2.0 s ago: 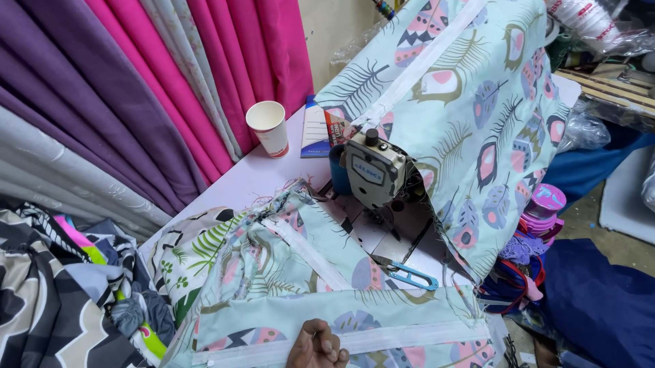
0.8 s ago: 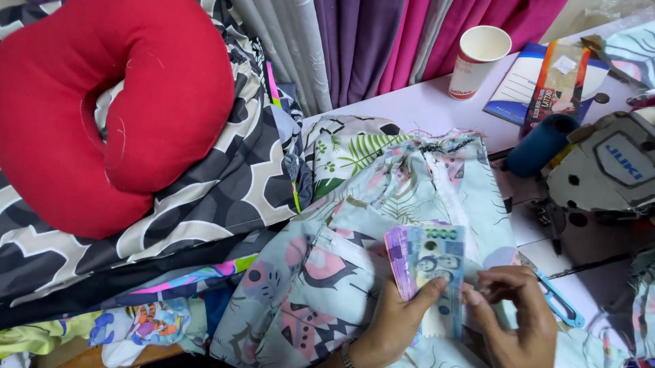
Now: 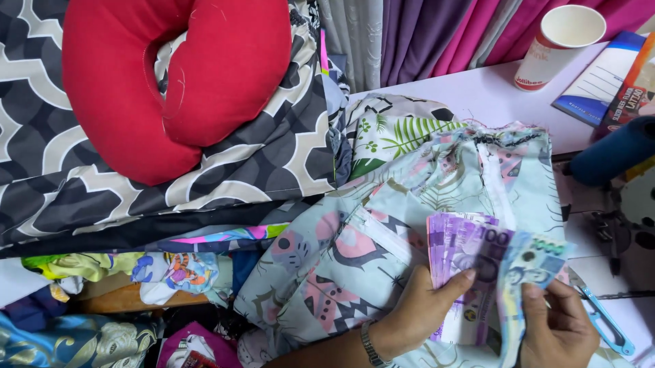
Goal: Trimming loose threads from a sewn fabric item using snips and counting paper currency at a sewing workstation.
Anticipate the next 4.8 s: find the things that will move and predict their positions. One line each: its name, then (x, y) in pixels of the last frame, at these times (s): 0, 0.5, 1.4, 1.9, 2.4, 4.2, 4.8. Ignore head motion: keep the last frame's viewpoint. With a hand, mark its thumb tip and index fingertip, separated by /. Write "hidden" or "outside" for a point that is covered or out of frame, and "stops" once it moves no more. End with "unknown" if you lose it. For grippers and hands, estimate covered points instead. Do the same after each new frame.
stack of peso banknotes: (486, 281) (489, 286) (491, 291) (488, 290) (489, 279) (465, 258) (460, 254)
left hand: (468, 274)/(472, 283) (465, 267)/(473, 278) (460, 260)/(470, 251) (483, 275)/(495, 262) (471, 271)/(474, 251) (484, 278)/(481, 258) (460, 266)/(449, 246)
right hand: (527, 283)/(538, 276) (512, 283)/(524, 287) (501, 288)/(516, 280) (511, 283)/(505, 284) (509, 283)/(521, 272) (547, 304)/(507, 297) (307, 261)/(296, 234)

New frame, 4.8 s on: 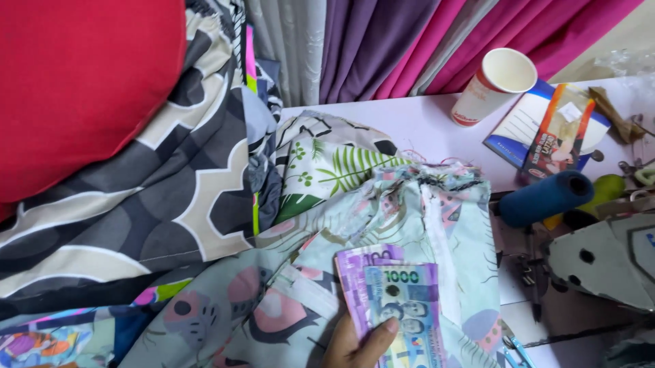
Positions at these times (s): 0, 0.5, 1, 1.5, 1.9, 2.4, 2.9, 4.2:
stack of peso banknotes: (394, 307) (385, 311) (409, 316) (407, 324) (411, 335) (416, 338) (426, 335) (437, 318)
left hand: (395, 325)/(383, 294) (388, 328)/(381, 296) (389, 322)/(380, 288) (384, 324)/(388, 295) (394, 330)/(409, 314) (407, 335)/(410, 312) (397, 324)/(405, 314) (387, 311)/(385, 337)
right hand: (207, 335)/(187, 306) (394, 355)/(433, 326) (475, 324)/(481, 311) (448, 321)/(454, 302) (441, 333)/(445, 309) (441, 330)/(437, 318) (465, 321)/(467, 302) (466, 312)/(469, 300)

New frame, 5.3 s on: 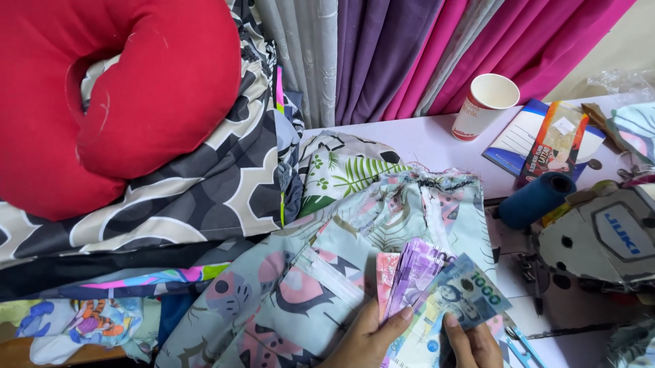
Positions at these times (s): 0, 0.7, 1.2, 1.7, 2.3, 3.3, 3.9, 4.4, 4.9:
stack of peso banknotes: (425, 305) (427, 303) (436, 293) (409, 265) (450, 253) (409, 287) (410, 286) (407, 294) (411, 296)
left hand: (411, 309)/(418, 289) (419, 320)/(424, 288) (408, 320)/(399, 292) (372, 277)/(356, 244) (385, 286)/(371, 239) (384, 288)/(394, 265) (378, 285)/(386, 277) (377, 288)/(377, 279) (385, 290)/(385, 273)
right hand: (444, 316)/(443, 300) (481, 310)/(513, 251) (487, 265)/(494, 254) (432, 289)/(456, 248) (477, 283)/(483, 272) (424, 289)/(432, 272) (428, 286)/(439, 268) (423, 293)/(429, 272) (423, 294)/(428, 280)

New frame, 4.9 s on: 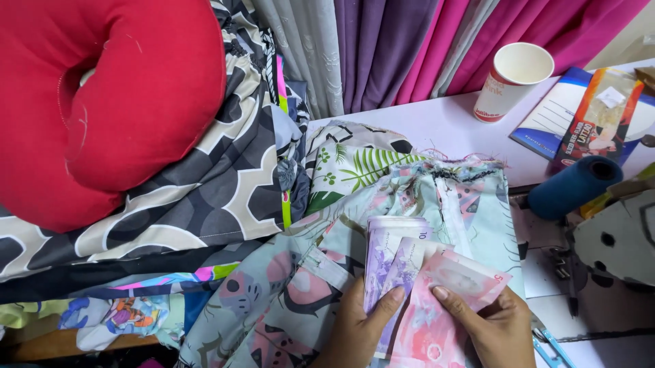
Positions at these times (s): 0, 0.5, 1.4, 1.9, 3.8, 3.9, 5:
stack of peso banknotes: (425, 294) (426, 292) (429, 289) (436, 281) outside outside (590, 355)
left hand: (397, 289)/(397, 271) (391, 284)/(396, 274) (387, 284)/(394, 274) (402, 285)/(404, 281) (314, 140)/(337, 164) (324, 110)/(350, 154) (446, 92)/(448, 127)
right hand: (438, 293)/(444, 277) (439, 297)/(460, 247) (451, 288)/(459, 266) (453, 297)/(469, 281) outside outside outside

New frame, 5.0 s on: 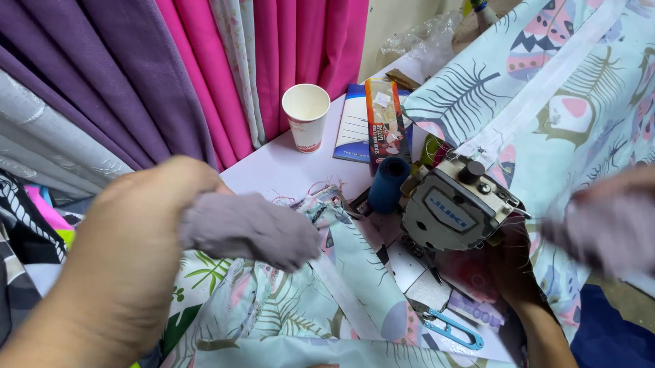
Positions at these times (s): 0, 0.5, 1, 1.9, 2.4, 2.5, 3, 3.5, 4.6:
stack of peso banknotes: (473, 286) (484, 285) (490, 300) stops
left hand: (208, 192)/(237, 217) (70, 152)/(61, 124) outside outside outside outside outside outside outside
right hand: (502, 187)/(497, 188) (498, 243)/(501, 235) outside/(414, 361) outside/(409, 366) outside outside/(411, 367) outside outside/(412, 367) outside

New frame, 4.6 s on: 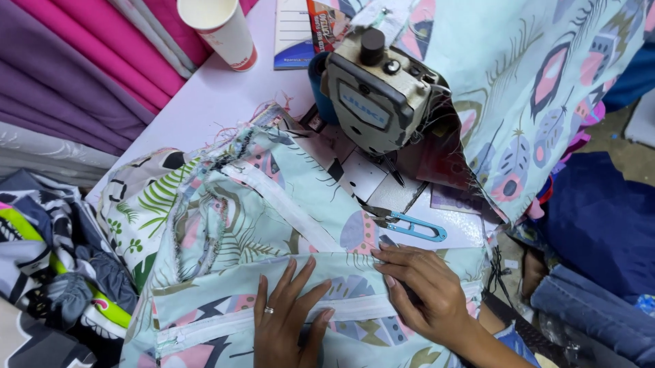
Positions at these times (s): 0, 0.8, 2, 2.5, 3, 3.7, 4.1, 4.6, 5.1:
left hand: (326, 309)/(331, 286) (329, 308)/(329, 288) (329, 308)/(331, 290) (330, 310)/(332, 286) (330, 310)/(329, 287) (327, 320)/(325, 297) (326, 326)/(323, 299) (319, 327)/(319, 297) (323, 328)/(322, 291)
right hand: (386, 277)/(376, 268) (392, 271)/(378, 261) (389, 270)/(375, 261) (392, 275)/(380, 265) (395, 271)/(380, 262) (397, 270)/(382, 261) (391, 264)/(376, 258) (399, 264)/(384, 257) (398, 264)/(385, 257)

